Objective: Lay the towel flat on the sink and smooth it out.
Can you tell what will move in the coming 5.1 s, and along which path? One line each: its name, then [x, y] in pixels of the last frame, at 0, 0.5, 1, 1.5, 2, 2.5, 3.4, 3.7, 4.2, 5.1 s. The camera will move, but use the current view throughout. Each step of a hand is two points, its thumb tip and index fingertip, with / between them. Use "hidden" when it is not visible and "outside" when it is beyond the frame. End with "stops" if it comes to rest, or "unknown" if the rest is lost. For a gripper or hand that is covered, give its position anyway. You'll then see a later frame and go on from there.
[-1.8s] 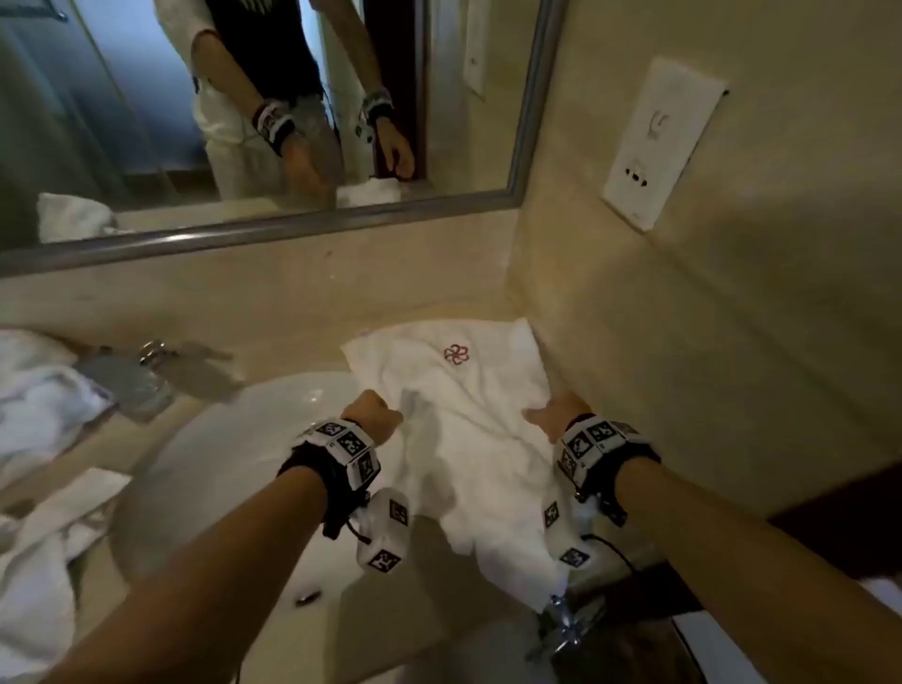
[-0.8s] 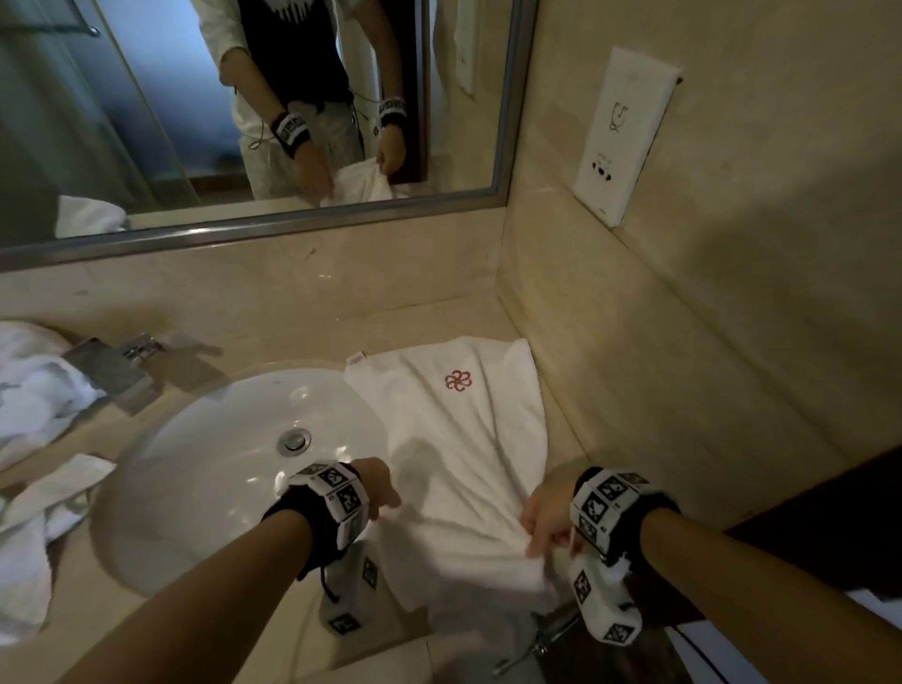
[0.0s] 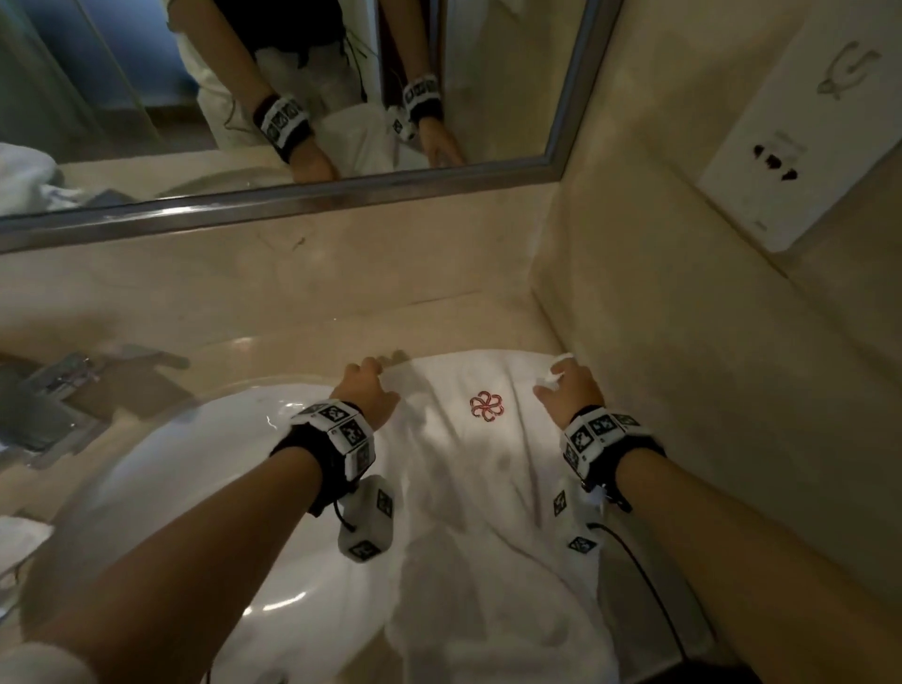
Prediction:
white towel with red flower logo: [490, 529] [495, 522] [467, 463] [461, 475] [483, 494] [494, 495] [488, 494] [491, 505] [486, 552] [497, 559]
left hand: [396, 391]/[377, 368] [398, 400]/[396, 387] [377, 335]/[356, 295] [374, 453]/[335, 438] [352, 547]/[343, 543] [368, 633]/[324, 562] [409, 613]/[385, 519] [417, 617]/[408, 516] outside [444, 610]/[435, 554]
right hand: [535, 386]/[553, 371] [551, 385]/[549, 372] [519, 331]/[527, 302] [518, 444]/[521, 432] [597, 467]/[599, 475] [559, 552]/[578, 544] [590, 536]/[584, 513] [656, 536]/[646, 510] outside [580, 570]/[582, 536]

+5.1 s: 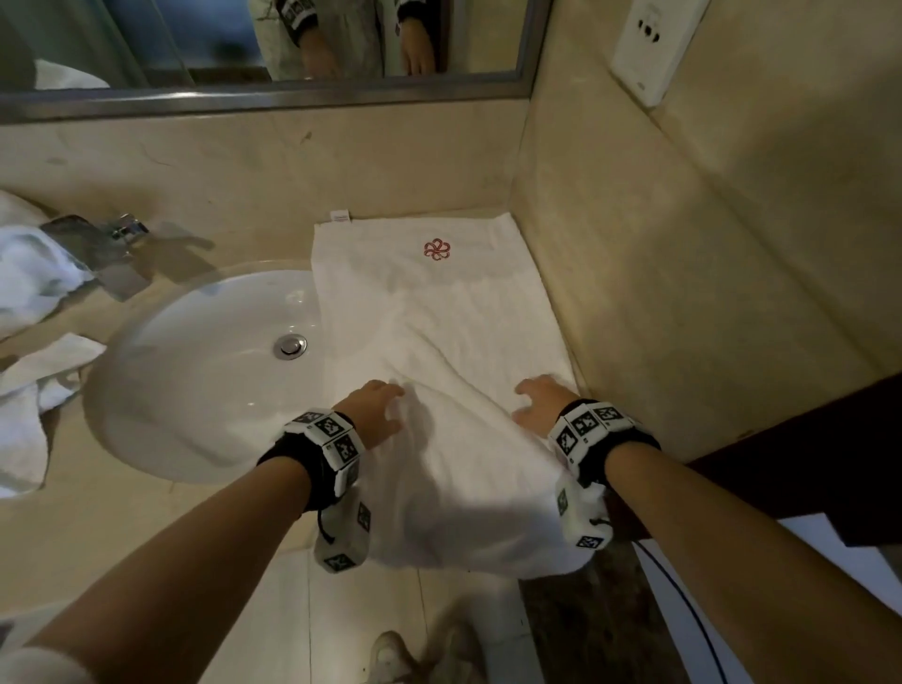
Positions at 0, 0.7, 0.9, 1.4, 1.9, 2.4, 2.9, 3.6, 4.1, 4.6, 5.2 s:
white towel with red flower logo: [448, 395] [442, 367] [434, 347] [437, 339] [436, 346] [451, 394] [448, 397] [433, 405] [443, 405] [442, 411] [439, 422]
left hand: [401, 422]/[399, 390] [361, 281]/[355, 270] [349, 255]/[340, 236] [347, 248]/[344, 235] [348, 257]/[341, 236] [340, 436]/[309, 419] [300, 448]/[289, 446] [272, 496]/[269, 498] [319, 519]/[291, 493] [295, 494]/[281, 492] [306, 494]/[288, 470]
right hand: [514, 405]/[523, 389] [487, 275]/[494, 269] [483, 244]/[490, 242] [472, 246]/[486, 228] [474, 277]/[484, 266] [517, 395]/[525, 381] [540, 433]/[559, 417] [524, 459]/[555, 406] [590, 479]/[600, 468] [589, 505]/[589, 509] [585, 507]/[589, 493]

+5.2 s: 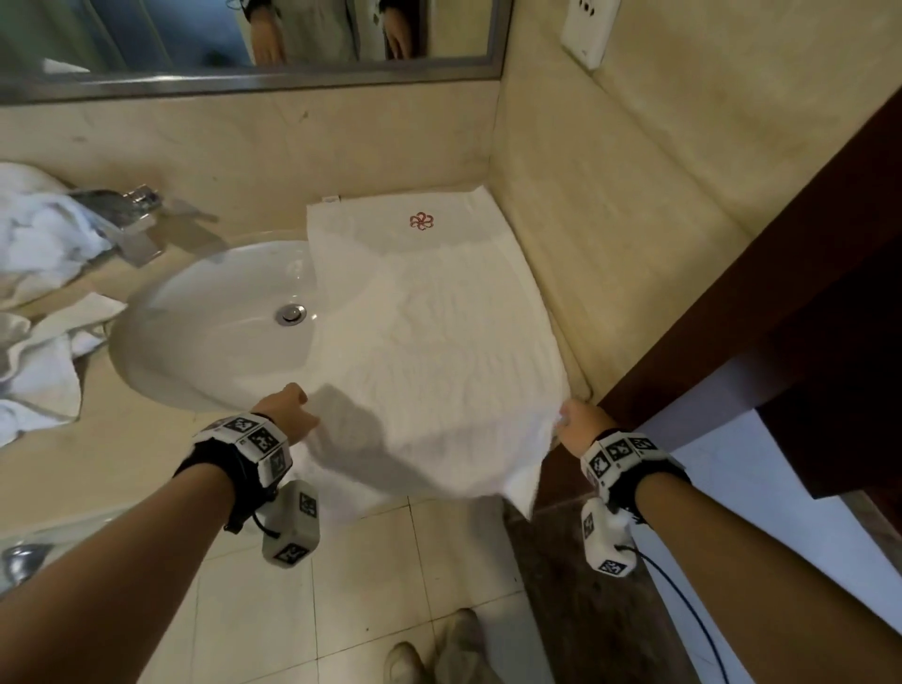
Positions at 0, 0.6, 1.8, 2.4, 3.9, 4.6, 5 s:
white towel with red flower logo: [430, 353] [430, 343] [428, 304] [415, 300] [419, 334] [423, 344] [426, 342]
left hand: [316, 415]/[299, 399] [364, 352]/[357, 343] [339, 219]/[336, 213] [302, 212]/[285, 208] [305, 350]/[269, 343] [297, 444]/[282, 448] [294, 441]/[285, 452]
right hand: [558, 418]/[563, 412] [524, 356]/[544, 347] [448, 222]/[458, 208] [473, 207]/[483, 198] [519, 321]/[526, 323] [552, 422]/[558, 421] [554, 414]/[562, 409]

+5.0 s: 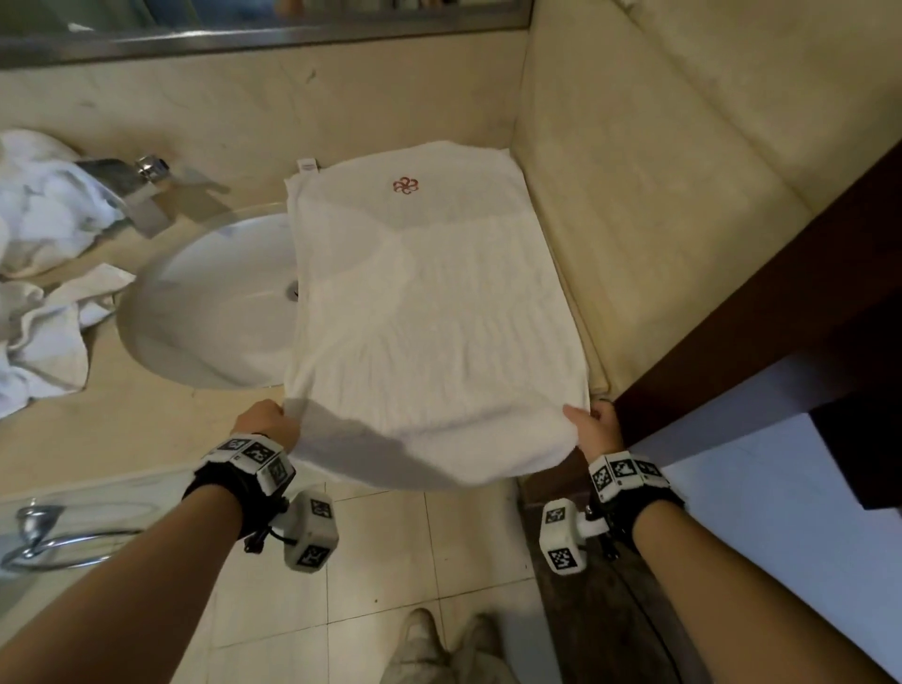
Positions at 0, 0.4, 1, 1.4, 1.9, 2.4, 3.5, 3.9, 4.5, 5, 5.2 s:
white towel with red flower logo: [430, 324] [433, 324] [432, 330] [439, 335] [432, 263] [432, 258] [424, 253] [432, 253] [424, 249] stops
left hand: [289, 422]/[281, 432] [283, 424]/[286, 456] [320, 473]/[314, 459] [322, 409]/[315, 404] [333, 372]/[323, 350] [372, 346]/[355, 308] [282, 178]/[283, 192] [313, 188]/[307, 191] [300, 198]/[292, 201] [287, 195]/[284, 199] [289, 192]/[282, 195]
right hand: [567, 408]/[577, 403] [557, 465]/[561, 462] [549, 453]/[565, 454] [542, 364]/[555, 378] [523, 326]/[537, 310] [499, 311]/[524, 283] [511, 145]/[510, 150] [502, 153]/[508, 158] [495, 149]/[499, 153] [488, 152]/[496, 155] [486, 155]/[496, 158]

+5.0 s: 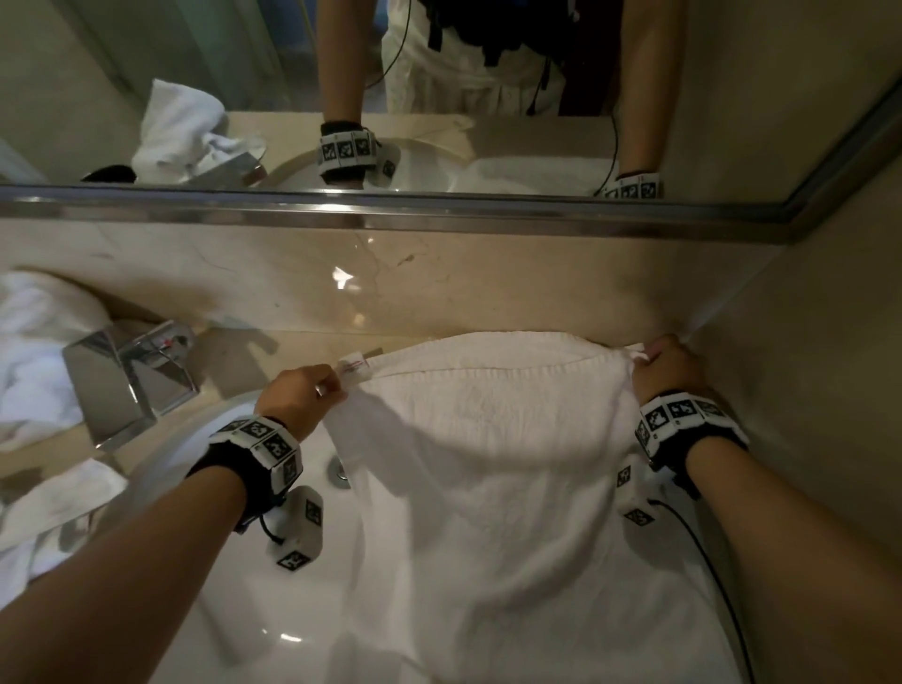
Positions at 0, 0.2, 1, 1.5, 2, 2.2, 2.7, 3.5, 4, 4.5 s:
white towel with red flower logo: [519, 508] [516, 507] [515, 507] [505, 516] [497, 510] [497, 511] [483, 509] [499, 505] [494, 502] [483, 509]
left hand: [342, 389]/[337, 391] [345, 386]/[336, 384] [336, 398]/[337, 376] [330, 388]/[326, 379] [334, 391]/[353, 384] [335, 388]/[351, 396] [295, 389]/[304, 392] [292, 382]/[295, 388] [292, 389]/[293, 395] [291, 391]/[291, 395]
right hand: [642, 358]/[652, 355] [638, 359]/[650, 356] [351, 412]/[344, 373] [356, 403]/[352, 403] [338, 387]/[339, 386] [331, 388]/[342, 383] [488, 373]/[496, 360] [610, 371]/[606, 383] [574, 352]/[572, 364] [546, 398]/[553, 389]

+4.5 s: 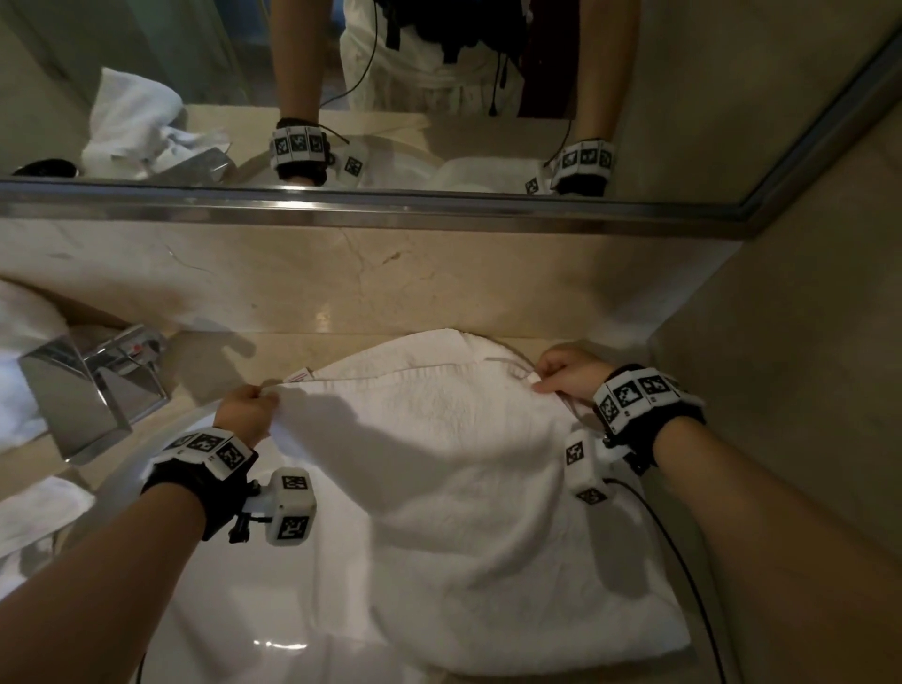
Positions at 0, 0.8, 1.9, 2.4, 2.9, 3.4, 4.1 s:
white towel with red flower logo: [472, 501] [452, 497] [284, 589] [243, 652] hidden outside [486, 661]
left hand: [270, 394]/[270, 398] [257, 394]/[263, 397] outside unknown
right hand: [529, 390]/[536, 381] [559, 370]/[565, 365] outside outside unknown

